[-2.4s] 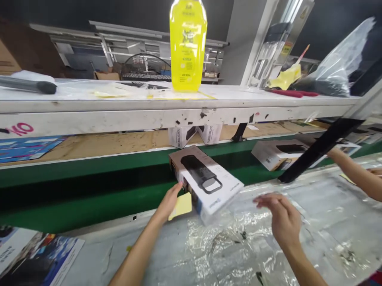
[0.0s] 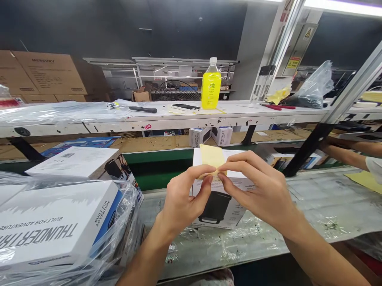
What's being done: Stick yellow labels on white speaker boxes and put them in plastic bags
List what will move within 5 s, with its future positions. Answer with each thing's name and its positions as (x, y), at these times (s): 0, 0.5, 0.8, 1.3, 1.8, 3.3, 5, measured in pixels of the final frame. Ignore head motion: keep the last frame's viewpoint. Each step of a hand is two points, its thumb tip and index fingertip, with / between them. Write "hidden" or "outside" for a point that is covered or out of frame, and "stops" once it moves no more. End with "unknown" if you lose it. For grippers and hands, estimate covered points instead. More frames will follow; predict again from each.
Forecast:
yellow label sheet: (212, 159) (205, 159) (170, 157) (188, 229) (189, 237) (50, 86) outside
clear plastic bag: hidden hidden hidden hidden hidden (89, 105) outside
left hand: (209, 179)/(214, 171) (203, 177)/(207, 172) (174, 169)/(159, 155) (187, 219)/(187, 223) (197, 233)/(193, 246) (44, 65)/(56, 75) (216, 285)/(212, 226)
right hand: (224, 173)/(220, 171) (217, 175)/(215, 176) (205, 162)/(206, 164) (202, 169)/(202, 171) (197, 169)/(193, 166) (135, 113)/(139, 110) (304, 207)/(307, 216)

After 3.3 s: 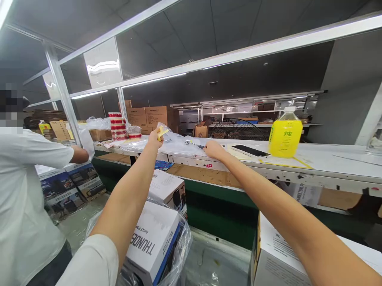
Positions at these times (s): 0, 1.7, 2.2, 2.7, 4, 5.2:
yellow label sheet: (161, 133) hidden outside outside outside hidden
clear plastic bag: (174, 143) hidden hidden hidden outside hidden

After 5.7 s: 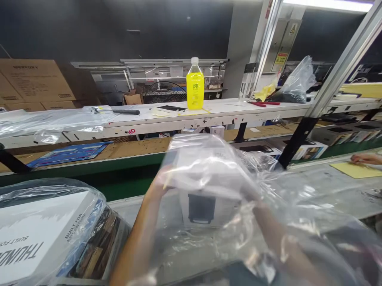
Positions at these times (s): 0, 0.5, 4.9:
white speaker box: (204, 183) (208, 190) hidden
yellow label sheet: hidden (171, 207) (208, 182)
clear plastic bag: (221, 207) (216, 168) hidden
left hand: (177, 166)/(179, 168) (180, 190)/(180, 198) (210, 168)/(208, 170)

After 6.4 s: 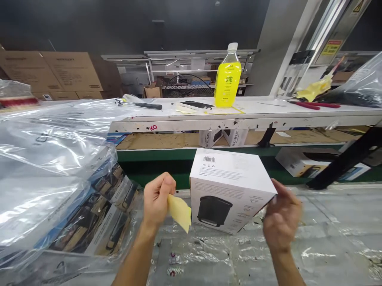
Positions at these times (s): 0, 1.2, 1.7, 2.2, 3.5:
yellow label sheet: (180, 212) (230, 145) (218, 147) (181, 145) (48, 179)
left hand: (173, 177)/(175, 194) (224, 171)/(244, 152) (219, 171)/(241, 153) (176, 163)/(166, 141) (76, 151)/(45, 126)
right hand: (273, 210)/(277, 190) (239, 161)/(236, 162) (229, 162)/(230, 164) (211, 161)/(215, 163) (108, 132)/(75, 110)

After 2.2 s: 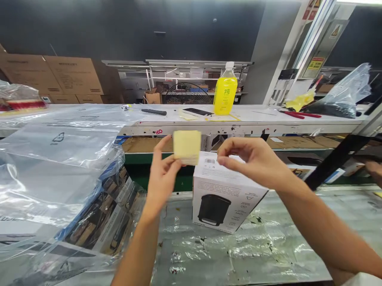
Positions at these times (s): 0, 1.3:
yellow label sheet: (187, 147) (84, 173)
left hand: (183, 163)/(174, 144) (108, 150)/(83, 130)
right hand: (214, 160)/(217, 162) (120, 136)/(93, 116)

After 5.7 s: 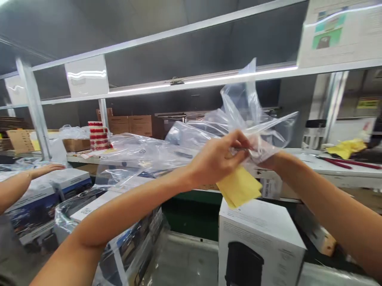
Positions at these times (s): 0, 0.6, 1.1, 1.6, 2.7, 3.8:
yellow label sheet: (239, 187) (304, 266) outside outside outside hidden
clear plastic bag: (239, 127) (260, 225) outside outside outside outside
left hand: (248, 159)/(251, 154) outside/(358, 198) outside/(327, 277) (257, 264)/(248, 244) (243, 279)/(235, 284) unknown

